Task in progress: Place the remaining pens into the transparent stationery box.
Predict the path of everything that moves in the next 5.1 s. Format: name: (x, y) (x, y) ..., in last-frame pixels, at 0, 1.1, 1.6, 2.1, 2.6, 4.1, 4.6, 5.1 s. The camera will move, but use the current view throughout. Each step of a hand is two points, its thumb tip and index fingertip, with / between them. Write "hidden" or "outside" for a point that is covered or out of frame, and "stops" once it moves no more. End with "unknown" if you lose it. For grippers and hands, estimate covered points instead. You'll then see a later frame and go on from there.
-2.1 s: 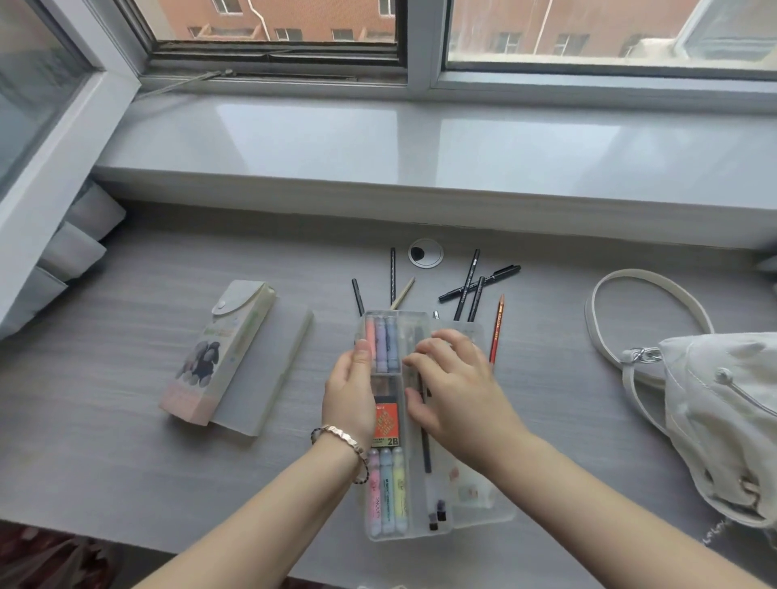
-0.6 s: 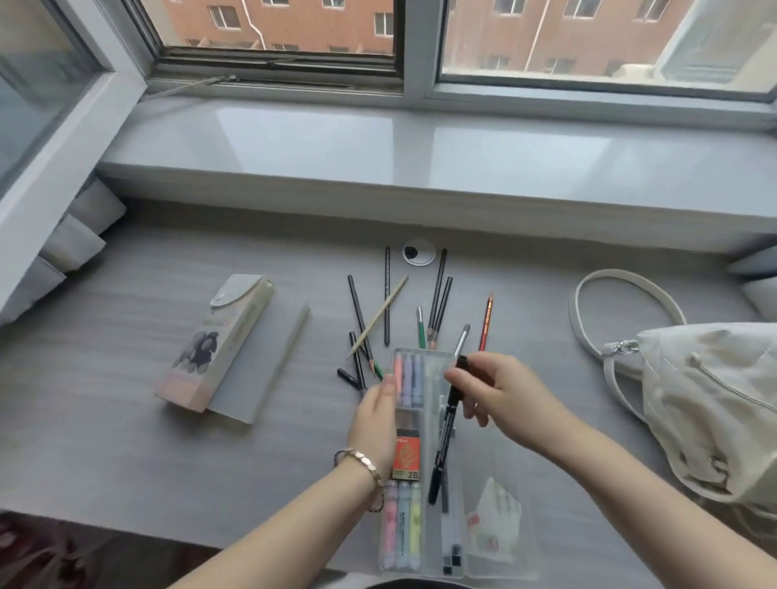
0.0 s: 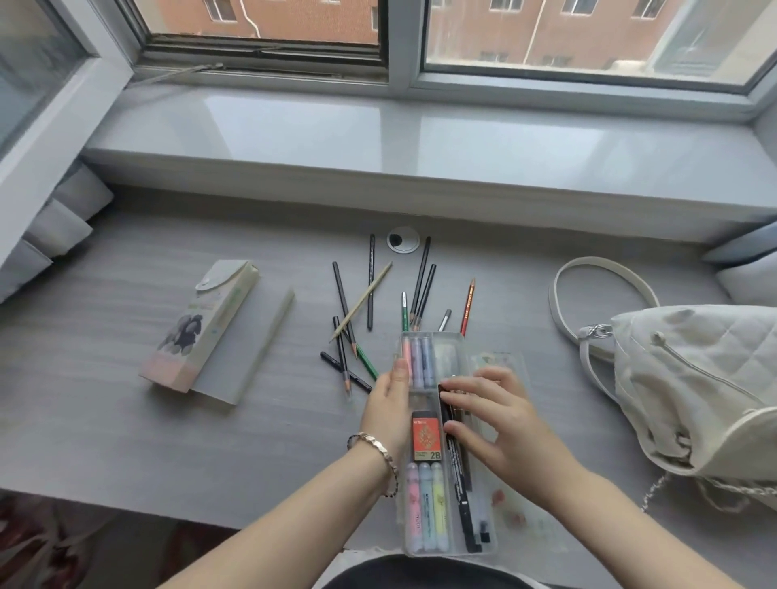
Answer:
transparent stationery box with stickers: (442, 447) (393, 425) (380, 405) (244, 313) (277, 356) (257, 419) stops
frosted plastic pencil case: (246, 346) (246, 346) (246, 346) (246, 346) (246, 346) (439, 396) (286, 311) (298, 349)
bunch of green and black pencils: (348, 364) (348, 364) (348, 364) (348, 364) (348, 364) (348, 364) (344, 352) (403, 343)
left hand: (400, 354)/(413, 360) (370, 364)/(378, 358) (399, 384)/(380, 374) (287, 351)/(235, 291) (304, 382)/(252, 335) (421, 387)/(418, 343) (267, 293)/(262, 273) (281, 323)/(274, 305)
right hand: (442, 426)/(438, 401) (380, 408)/(386, 383) (394, 381)/(399, 375) (378, 380)/(367, 371) (381, 387)/(366, 379) (489, 334)/(449, 320) (354, 384)/(366, 361) (424, 365)/(420, 354)

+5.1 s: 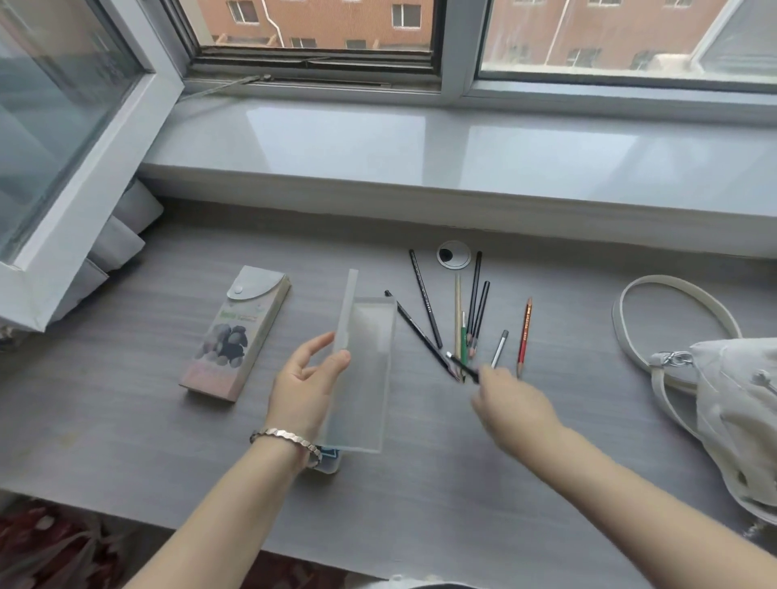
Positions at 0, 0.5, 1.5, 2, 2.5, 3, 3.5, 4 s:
frosted plastic pencil case: (358, 374) (368, 379) (351, 346) (351, 355) (381, 361) (450, 406) (487, 386) (444, 372)
bunch of green and black pencils: (466, 369) (404, 405) stops
black pencil: (420, 334) (420, 334) (406, 314) (432, 320) (452, 326) (498, 356) (463, 415) (416, 378)
red pencil: (524, 336) (524, 336) (524, 336) (524, 336) (524, 336) (524, 336) (524, 336) (527, 313)
left hand: (346, 349)/(339, 331) (355, 349)/(353, 333) (334, 330)/(325, 316) (329, 338)/(322, 323) (358, 339)/(350, 324) (435, 380)/(426, 356) (466, 375)/(456, 353) (428, 353)/(417, 333)
right hand: (487, 392)/(480, 379) (416, 352)/(388, 356) (436, 342)/(433, 349) (460, 374)/(448, 380) (456, 378)/(449, 377) (542, 293)/(534, 294) (463, 385)/(458, 342) (526, 333)/(536, 327)

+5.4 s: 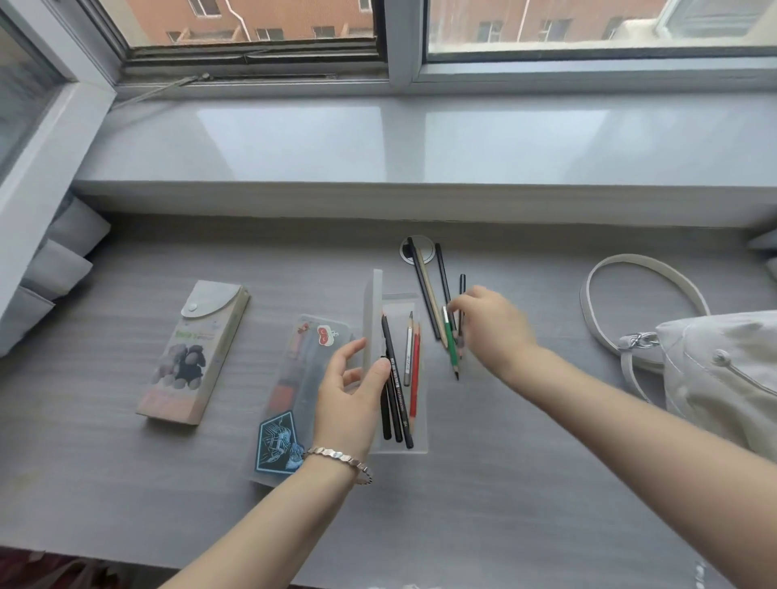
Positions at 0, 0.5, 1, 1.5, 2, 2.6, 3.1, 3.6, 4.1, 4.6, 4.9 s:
frosted plastic pencil case: (398, 374) (383, 351) (382, 354) (398, 366) (385, 357) (362, 353) (356, 345) (353, 353) (362, 354) (343, 352) (347, 362)
pair of black pencils: (456, 304) (483, 299) (496, 311) (410, 349) (391, 335) (357, 342) (357, 342) (357, 342) hidden hidden hidden
wooden pencil and green pencil bunch: (437, 310) (437, 310) (437, 310) (437, 310) (437, 310) (418, 309) (419, 302) (443, 293) (369, 358) (353, 360) (353, 360)
black unsharpened pencil: (424, 288) (424, 288) (424, 288) (424, 288) (424, 288) (424, 288) (424, 288) (424, 288) (424, 288) (419, 298) (421, 336)
left hand: (386, 356)/(373, 337) (373, 335)/(359, 315) (371, 336)/(360, 316) (393, 363)/(378, 344) (377, 354)/(364, 332) (351, 340)/(338, 321) (344, 332)/(331, 317) (341, 339)/(329, 322) (354, 342)/(339, 324) (331, 340)/(317, 320) (334, 348)/(321, 332)
right hand: (475, 319)/(451, 306) (484, 298)/(464, 300) (505, 319)/(499, 312) (405, 347)/(387, 347) (381, 407)/(381, 367) (448, 369)/(434, 370) (439, 296)/(419, 298) (433, 280)/(426, 277) (386, 325)/(363, 298) (447, 332)/(443, 336) (440, 335)/(426, 330)

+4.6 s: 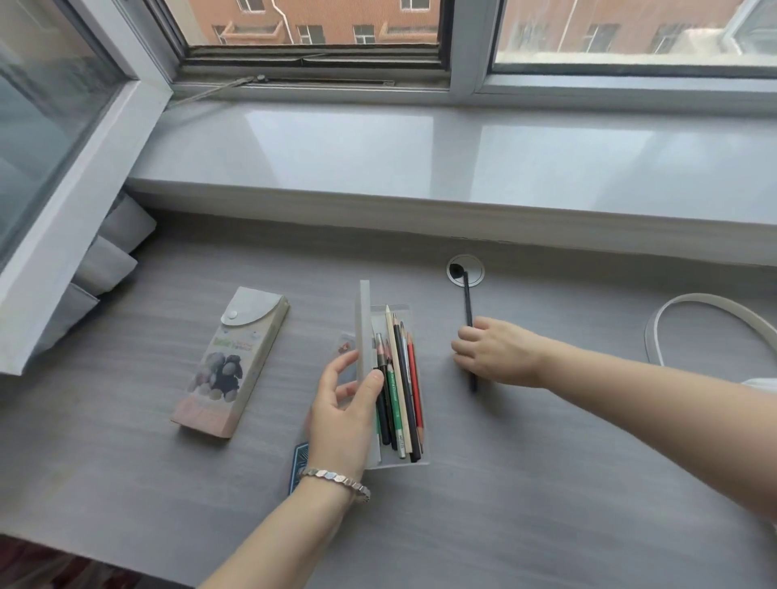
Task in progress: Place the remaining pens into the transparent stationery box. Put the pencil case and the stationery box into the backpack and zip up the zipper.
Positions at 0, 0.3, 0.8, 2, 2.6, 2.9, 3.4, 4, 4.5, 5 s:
frosted plastic pencil case: (392, 384) (399, 401) (470, 451) (465, 420) (435, 456) (444, 457) (483, 486) (478, 444) (337, 363) (285, 408)
black unsharpened pencil: (469, 325) (474, 373) (462, 418) outside (455, 575) (484, 457) (487, 448) hidden hidden hidden
left hand: (379, 369)/(366, 347) (383, 379)/(372, 363) (437, 421)/(430, 399) (462, 421)/(426, 391) (413, 424)/(399, 405) (423, 427)/(408, 406) (458, 448)/(435, 416) (491, 484)/(467, 408) (347, 394)/(327, 346) (322, 397)/(313, 367)
right hand: (496, 364)/(492, 368) (491, 369)/(476, 362) (446, 387)/(445, 361) (499, 428)/(443, 436) (431, 564)/(427, 561) (467, 436)/(469, 446) (478, 424)/(492, 393) (478, 437)/(468, 449) (465, 425)/(456, 420) (487, 444)/(470, 435)

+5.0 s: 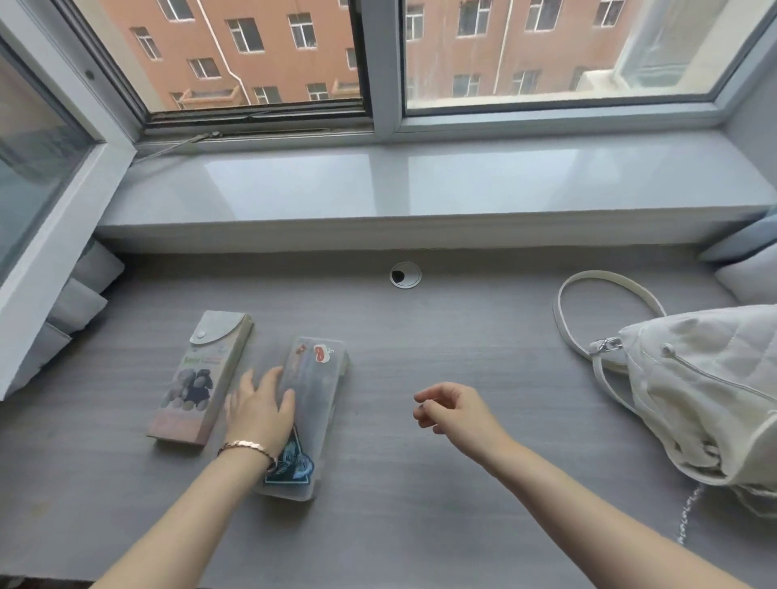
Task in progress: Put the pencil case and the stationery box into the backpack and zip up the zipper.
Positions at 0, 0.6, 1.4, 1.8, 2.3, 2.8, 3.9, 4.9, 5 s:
white quilted backpack: (707, 389) (775, 398) (622, 430) (478, 400) (476, 409) (471, 412) (482, 411) (506, 424) (511, 423)
left hand: (287, 390)/(278, 368) (572, 411)/(574, 397) (570, 402)/(520, 422) (425, 408)/(414, 439) (429, 424)/(421, 445) (432, 430)/(415, 461) (429, 479)/(432, 467) (473, 333)/(444, 350) (467, 317)/(446, 326)
right hand: (428, 405)/(413, 399) (728, 430)/(753, 410) (541, 423)/(552, 395) (458, 432)/(480, 420) (478, 435)/(478, 443) (476, 445)/(469, 405) (456, 444)/(470, 436) (485, 431)/(485, 408) (506, 430)/(510, 440)

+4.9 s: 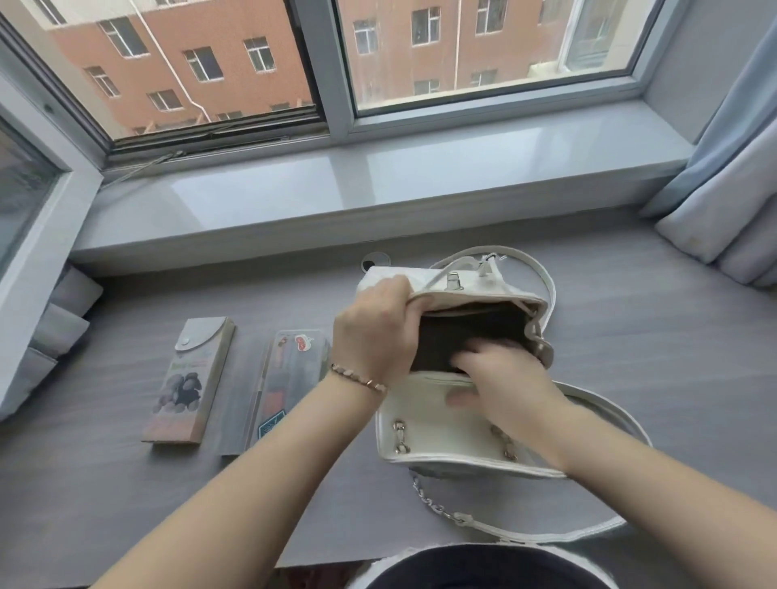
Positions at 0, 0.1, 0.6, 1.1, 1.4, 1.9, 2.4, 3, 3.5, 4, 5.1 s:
transparent stationery box with stickers: (289, 383) (289, 383) (289, 383) (290, 395) (296, 394) (404, 299) (420, 310) (396, 339) (404, 363) stops
frosted plastic pencil case: (240, 395) (240, 395) (240, 395) (240, 395) (240, 395) (240, 395) (240, 395) (240, 395) (240, 395) (241, 377) (443, 287)
white quilted backpack: (455, 358) (459, 357) (436, 358) (441, 379) (445, 381) (473, 391) (447, 386) (461, 375) (473, 385) (460, 389) (468, 396)
left hand: (424, 290)/(402, 310) (420, 279)/(402, 291) (384, 246)/(368, 254) (331, 402)/(285, 364) (324, 392)/(262, 371) (457, 331)/(379, 253) (368, 351)/(392, 305) (384, 345)/(392, 301) (381, 361)/(400, 305) (269, 380)/(244, 359) (377, 341)/(400, 323)
right hand: (451, 381)/(450, 363) (467, 376)/(472, 383) (484, 407)/(465, 406) (421, 311)/(417, 317) (421, 314)/(415, 317) (394, 255)/(390, 280) (436, 347)/(431, 301) (424, 344)/(407, 305) (427, 379)/(404, 336) (411, 348)/(405, 337) (442, 286)/(430, 273)

